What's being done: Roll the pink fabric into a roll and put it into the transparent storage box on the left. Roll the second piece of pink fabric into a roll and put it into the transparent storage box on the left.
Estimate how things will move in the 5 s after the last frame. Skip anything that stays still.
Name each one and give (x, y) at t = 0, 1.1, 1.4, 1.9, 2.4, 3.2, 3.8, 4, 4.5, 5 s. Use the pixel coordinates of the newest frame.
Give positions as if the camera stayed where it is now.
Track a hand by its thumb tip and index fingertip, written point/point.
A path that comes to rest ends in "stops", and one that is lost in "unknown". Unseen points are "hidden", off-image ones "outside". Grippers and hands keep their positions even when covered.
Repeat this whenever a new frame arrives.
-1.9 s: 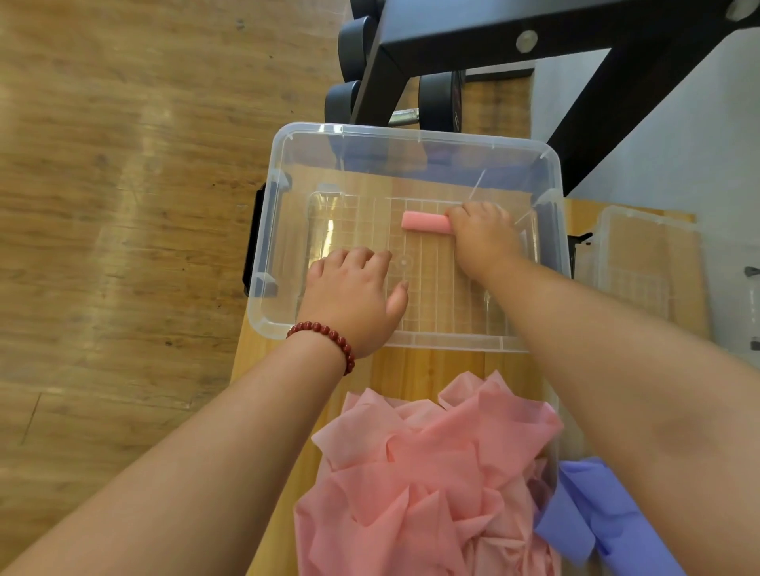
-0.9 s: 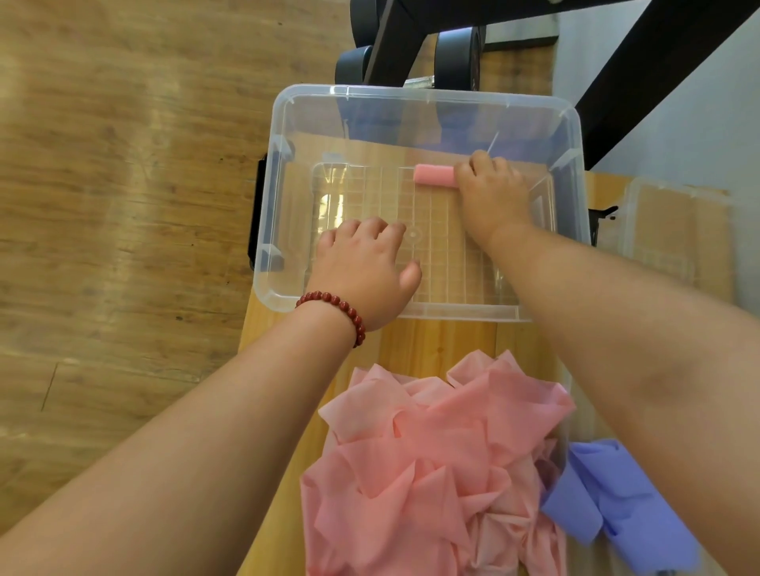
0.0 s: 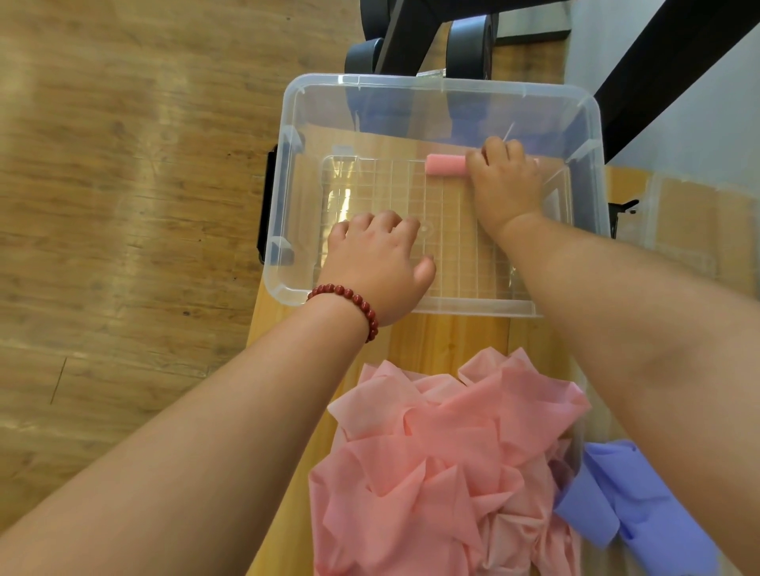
rolled pink fabric: (458, 165) (482, 169) stops
long pink fabric strip: (437, 463) (437, 463) (437, 463) (437, 463) (437, 463) (438, 470) (430, 460) (429, 455) (420, 478) (425, 509)
pale pink fabric: (522, 523) (522, 523) (522, 523) (522, 523) (522, 523) (522, 523) (522, 523) (522, 523) (522, 523) (493, 525)
left hand: (428, 247)/(415, 217) (430, 241)/(411, 227) (433, 244)/(413, 226) (404, 294)/(387, 261) (378, 382)/(370, 335) (465, 428)/(449, 394) (460, 424)/(451, 392) (459, 420)/(453, 391) (468, 469)/(453, 434) (488, 523)/(472, 475)
right hand: (473, 177)/(477, 154) (499, 172)/(486, 144) (505, 188)/(491, 158) (478, 252)/(469, 218) (448, 390)/(441, 356) (483, 423)/(489, 399) (478, 427)/(483, 394) (478, 422)/(485, 396) (482, 458)/(475, 436) (492, 525)/(489, 476)

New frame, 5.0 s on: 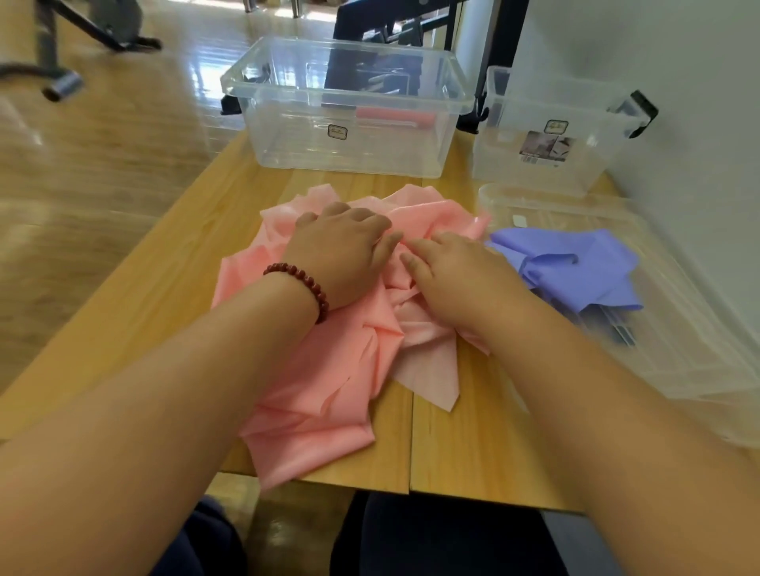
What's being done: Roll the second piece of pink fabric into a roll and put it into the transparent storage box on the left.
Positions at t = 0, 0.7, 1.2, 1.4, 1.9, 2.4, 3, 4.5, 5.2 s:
long pink fabric strip: (350, 333) (358, 323) (347, 320) (358, 309) (362, 318) (379, 319) (380, 328) (407, 299) (370, 303)
pale pink fabric: (427, 350) (421, 355) (305, 230) (299, 224) stops
left hand: (394, 229)/(386, 232) (382, 286)/(375, 247) (341, 295)/(346, 275) (313, 275)/(335, 251) (326, 296)/(324, 291) (346, 315)/(337, 323) (374, 332)/(357, 336) (430, 401)/(430, 353) (361, 402)/(384, 359)
right hand: (403, 248)/(404, 245) (409, 319)/(409, 279) (371, 341)/(367, 287) (405, 336)/(403, 289) (419, 310)/(398, 266) (430, 321)/(424, 316) (400, 327)/(394, 324) (615, 293)/(603, 308) (416, 424)/(407, 340)

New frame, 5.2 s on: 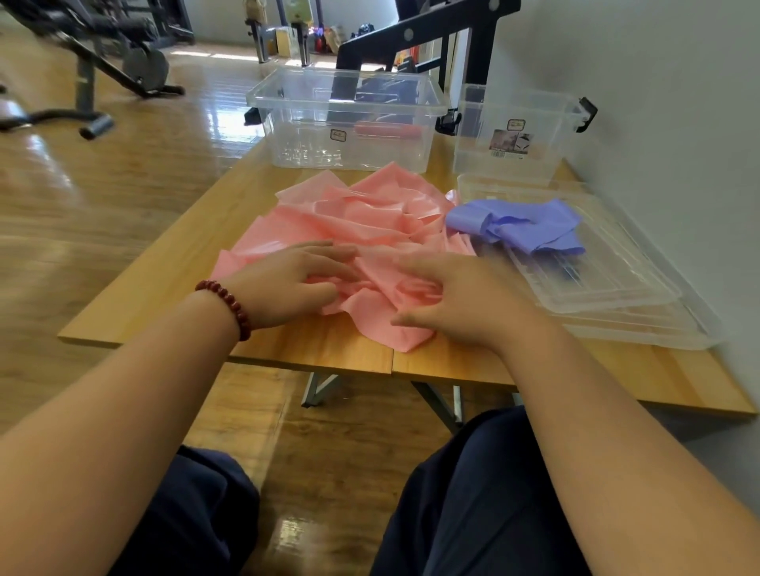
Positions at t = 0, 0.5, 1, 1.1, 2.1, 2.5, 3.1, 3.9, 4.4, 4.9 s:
long pink fabric strip: (362, 249) (366, 266) (372, 255) (372, 256) (382, 272) (368, 279) (350, 275) (344, 274) (323, 267) (325, 275)
left hand: (352, 295)/(371, 280) (348, 266)/(354, 255) (307, 249)/(309, 253) (317, 243)/(326, 244) (316, 226)/(315, 238) (329, 289)/(344, 274) (288, 239)/(302, 257) (282, 249)/(295, 206) (250, 236)/(260, 220) (282, 213)/(316, 244)
right hand: (394, 315)/(388, 261) (381, 264)/(396, 244) (421, 234)/(420, 239) (400, 244)/(406, 215) (429, 274)/(420, 286) (376, 267)/(395, 273) (390, 270)/(378, 254) (355, 192)/(370, 216) (318, 222)/(328, 249) (337, 234)/(338, 218)

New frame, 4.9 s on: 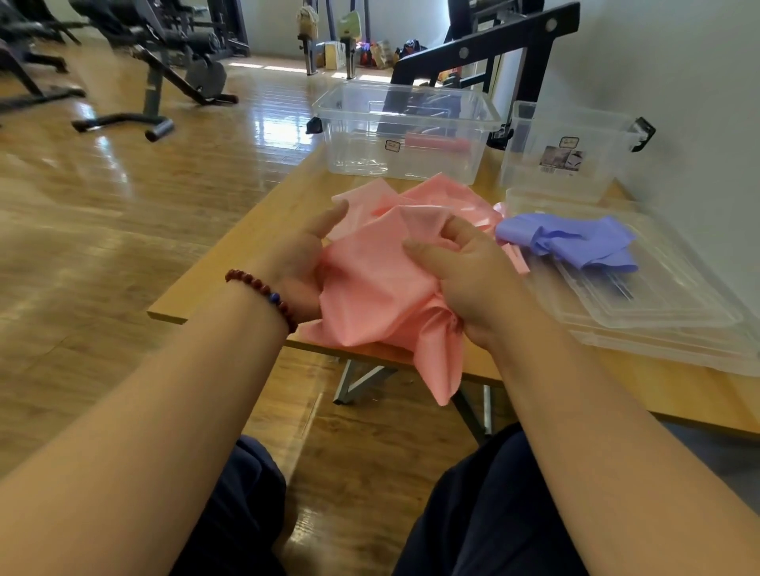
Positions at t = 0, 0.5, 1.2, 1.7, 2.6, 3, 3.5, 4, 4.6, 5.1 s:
long pink fabric strip: (389, 273) (407, 271) (415, 264) (434, 277) (459, 295) (447, 301) (457, 304) (443, 296) (464, 305) (446, 303)
left hand: (354, 214)/(382, 244) (356, 238)/(358, 199) (368, 228)/(366, 245) (401, 245)/(406, 240) (438, 237)/(442, 233) (420, 212)/(437, 257) (428, 257)/(426, 251) (406, 282)/(426, 265) (474, 252)/(485, 260) (422, 243)/(439, 232)
right hand: (404, 236)/(408, 221) (457, 240)/(456, 225) (448, 212)/(447, 213) (467, 225)/(453, 231) (495, 256)/(474, 249) (472, 256)/(462, 247) (506, 255)/(515, 246) (451, 255)/(461, 257) (523, 236)/(523, 246) (480, 201)/(490, 204)

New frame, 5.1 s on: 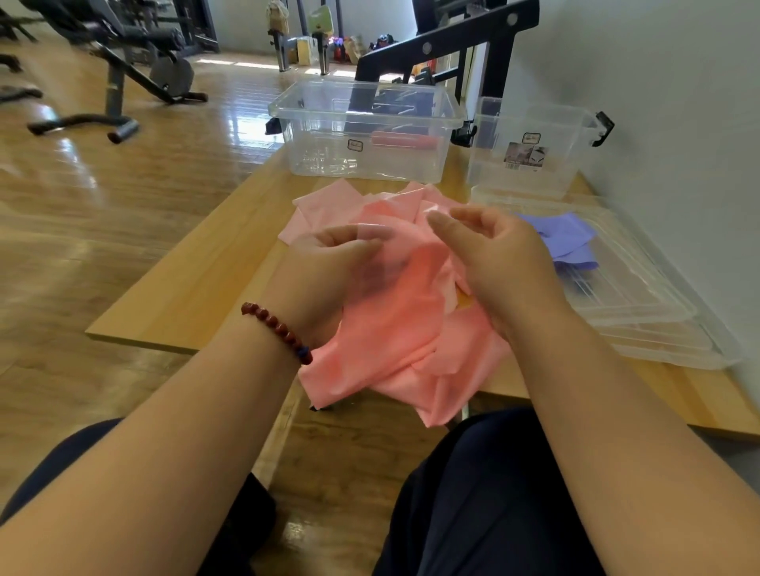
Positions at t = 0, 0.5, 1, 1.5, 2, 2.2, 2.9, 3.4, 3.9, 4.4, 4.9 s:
long pink fabric strip: (401, 311) (397, 314) (425, 317) (419, 332) (423, 328) (419, 327) (400, 348) (400, 327) (402, 320) (409, 327) (384, 299)
left hand: (374, 249)/(390, 238) (364, 272)/(387, 283) (379, 250)/(418, 274) (418, 247)/(439, 262) (411, 240)/(441, 264) (411, 248)/(420, 248) (380, 291)/(402, 262) (356, 277)/(375, 254) (362, 249)/(371, 242) (372, 241)/(382, 241) (345, 121)/(368, 127)
right hand: (428, 205)/(443, 206) (462, 218)/(457, 228) (494, 244)/(480, 240) (461, 233)/(447, 240) (483, 244)/(471, 246) (466, 232)/(460, 253) (427, 243)/(438, 265) (478, 235)/(464, 232) (503, 202)/(487, 201) (492, 215)/(483, 228) (410, 178)/(403, 206)

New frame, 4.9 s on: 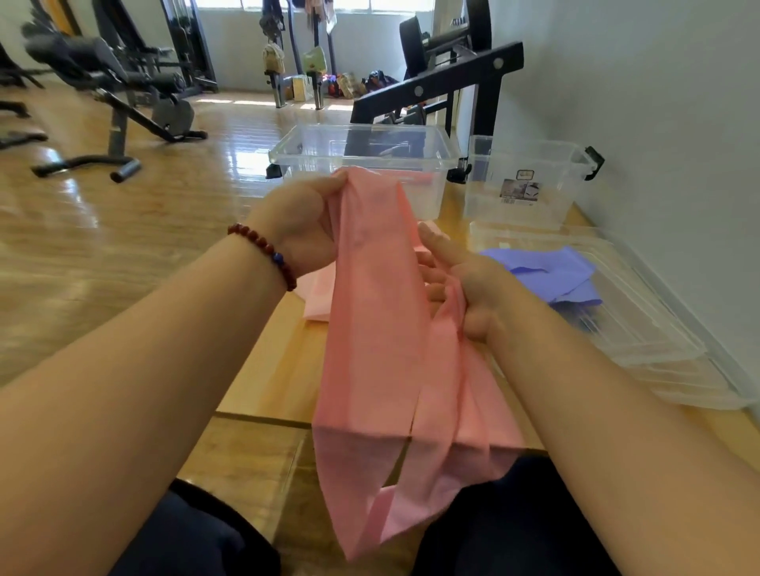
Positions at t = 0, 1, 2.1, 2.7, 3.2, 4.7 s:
long pink fabric strip: (392, 350) (390, 346) (416, 341) (406, 351) (414, 352) (428, 344)
left hand: (347, 178)/(370, 184) (356, 183)/(370, 186) (379, 214)/(413, 272) (367, 196)/(370, 210) (376, 217)/(399, 273) (393, 248)/(410, 278)
right hand: (412, 229)/(407, 256) (422, 186)/(419, 216) (411, 176)/(404, 182) (421, 188)/(410, 232) (413, 193)/(413, 193) (427, 188)/(427, 191)

